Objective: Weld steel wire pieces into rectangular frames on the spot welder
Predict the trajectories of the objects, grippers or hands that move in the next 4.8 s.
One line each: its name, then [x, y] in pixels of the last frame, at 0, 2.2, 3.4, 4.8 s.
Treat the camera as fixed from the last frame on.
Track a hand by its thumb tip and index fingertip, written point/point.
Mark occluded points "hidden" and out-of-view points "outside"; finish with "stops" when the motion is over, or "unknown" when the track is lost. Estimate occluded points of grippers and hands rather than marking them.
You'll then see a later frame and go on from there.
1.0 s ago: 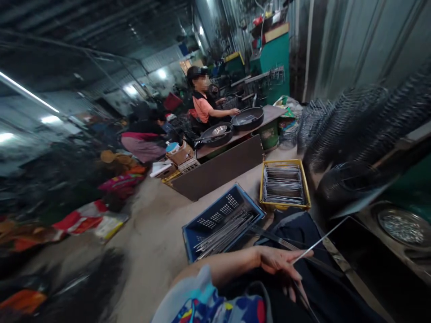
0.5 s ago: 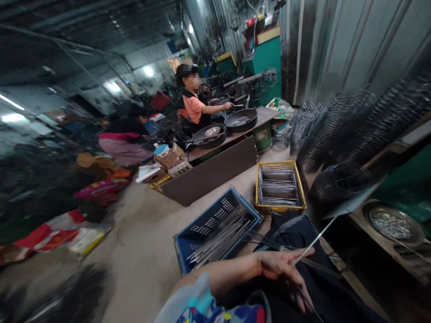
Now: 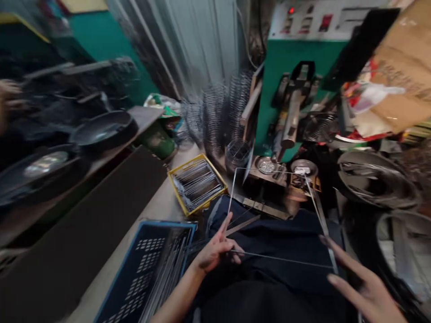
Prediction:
rectangular steel wire frame: [276, 215] [288, 239] [289, 221] [279, 213]
straight steel wire rod: hidden hidden [350, 186] [291, 204]
left hand: [234, 243]/[230, 216] [259, 178]/[255, 175] [247, 246]/[240, 228] [241, 240]/[233, 218]
right hand: [325, 277]/[323, 243] [289, 187]/[297, 194] [364, 235]/[357, 217] [302, 250]/[294, 234]

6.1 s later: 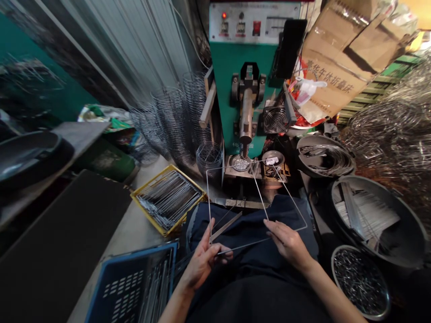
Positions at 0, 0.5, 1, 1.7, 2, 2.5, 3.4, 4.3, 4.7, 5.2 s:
straight steel wire rod: [259, 193] [258, 192] [259, 191] [257, 193] [259, 193] [257, 193] [245, 203] [254, 207] [256, 205] [256, 203]
left hand: [220, 244]/[212, 223] [220, 243]/[212, 224] [220, 244]/[212, 225] [220, 246]/[213, 227] [219, 246]/[213, 227] [219, 246]/[213, 227] [224, 245]/[217, 226] [219, 257]/[212, 232] stops
right hand: [272, 233]/[263, 222] [271, 232]/[263, 221] [273, 231]/[265, 221] [273, 233]/[263, 222] [274, 232]/[265, 222] [274, 233]/[265, 222] [264, 238]/[253, 228] [271, 259]/[258, 247] stops

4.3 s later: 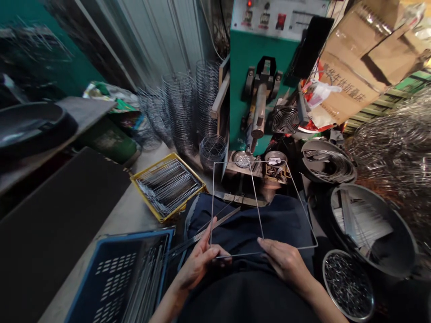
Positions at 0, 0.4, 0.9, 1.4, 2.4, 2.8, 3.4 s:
rectangular steel wire frame: [259, 206] [259, 205] [258, 203] [257, 199] [249, 136] [247, 132] [247, 132]
straight steel wire rod: [257, 202] [259, 200] [259, 199] [258, 195] [249, 134] [246, 129] [246, 130]
left hand: [219, 246]/[212, 222] [220, 247]/[213, 221] [217, 247]/[211, 221] [218, 243]/[213, 216] [221, 161]/[216, 147] [219, 153]/[215, 141] [218, 153]/[214, 142]
right hand: [268, 254]/[257, 240] [270, 253]/[259, 240] [269, 252]/[259, 240] [268, 248]/[257, 235] [256, 165]/[256, 154] [257, 155]/[257, 146] [258, 154]/[259, 147]

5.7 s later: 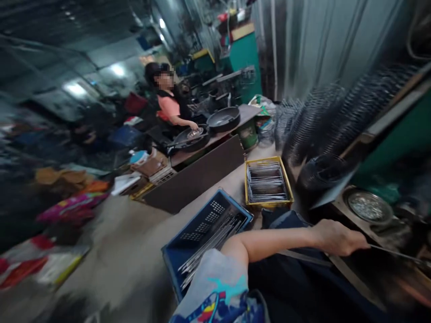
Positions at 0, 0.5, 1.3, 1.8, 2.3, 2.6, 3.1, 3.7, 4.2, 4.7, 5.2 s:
rectangular steel wire frame: [397, 254] [384, 232] [394, 233] [393, 243] [414, 247] [402, 236] [406, 224] [410, 220] [414, 220] outside [428, 224]
left hand: [360, 247]/[366, 247] [358, 233]/[358, 233] [356, 227]/[353, 232] [402, 249]/[390, 248] [354, 238]/[354, 245] [349, 230]/[349, 237] [351, 224]/[354, 231] [352, 222]/[356, 229] [358, 222]/[359, 228] [373, 221]/[373, 228] [371, 220]/[370, 226]

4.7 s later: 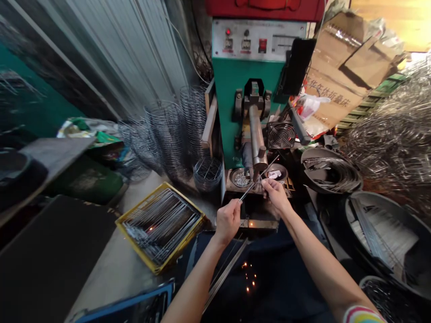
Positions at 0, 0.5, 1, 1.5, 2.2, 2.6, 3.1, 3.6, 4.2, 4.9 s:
rectangular steel wire frame: [257, 180] [255, 184] [244, 205] [204, 227] [82, 263] hidden hidden hidden hidden hidden
rectangular steel wire frame: hidden hidden hidden hidden hidden hidden hidden [209, 256] [216, 251] [213, 232]
left hand: [240, 204]/[243, 206] [239, 203]/[242, 207] [237, 226]/[241, 225] [179, 272]/[185, 265] [62, 295]/[84, 283] unknown
right hand: [261, 180]/[264, 188] [260, 180]/[262, 187] [265, 230]/[268, 237] [262, 258]/[260, 257] [259, 258]/[259, 256] [262, 256]/[261, 250] [258, 248]/[256, 246] [315, 228]/[313, 224] [307, 227]/[310, 223] [313, 229]/[311, 226]

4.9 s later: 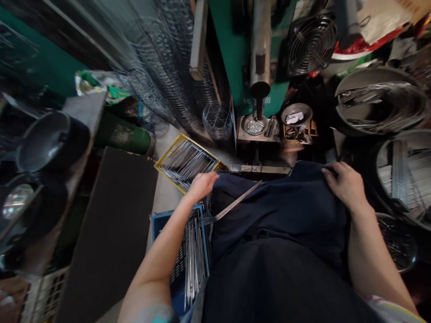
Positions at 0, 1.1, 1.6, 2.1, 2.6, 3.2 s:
rectangular steel wire frame: [222, 171] [349, 166] [269, 194] [273, 184] [276, 179] [273, 180]
left hand: [219, 176]/[218, 181] [263, 192]/[271, 183] [235, 231]/[227, 211] [237, 222]/[229, 200] [238, 221]/[229, 199] [242, 221]/[232, 196]
right hand: [326, 171]/[326, 169] [388, 189]/[397, 188] unknown

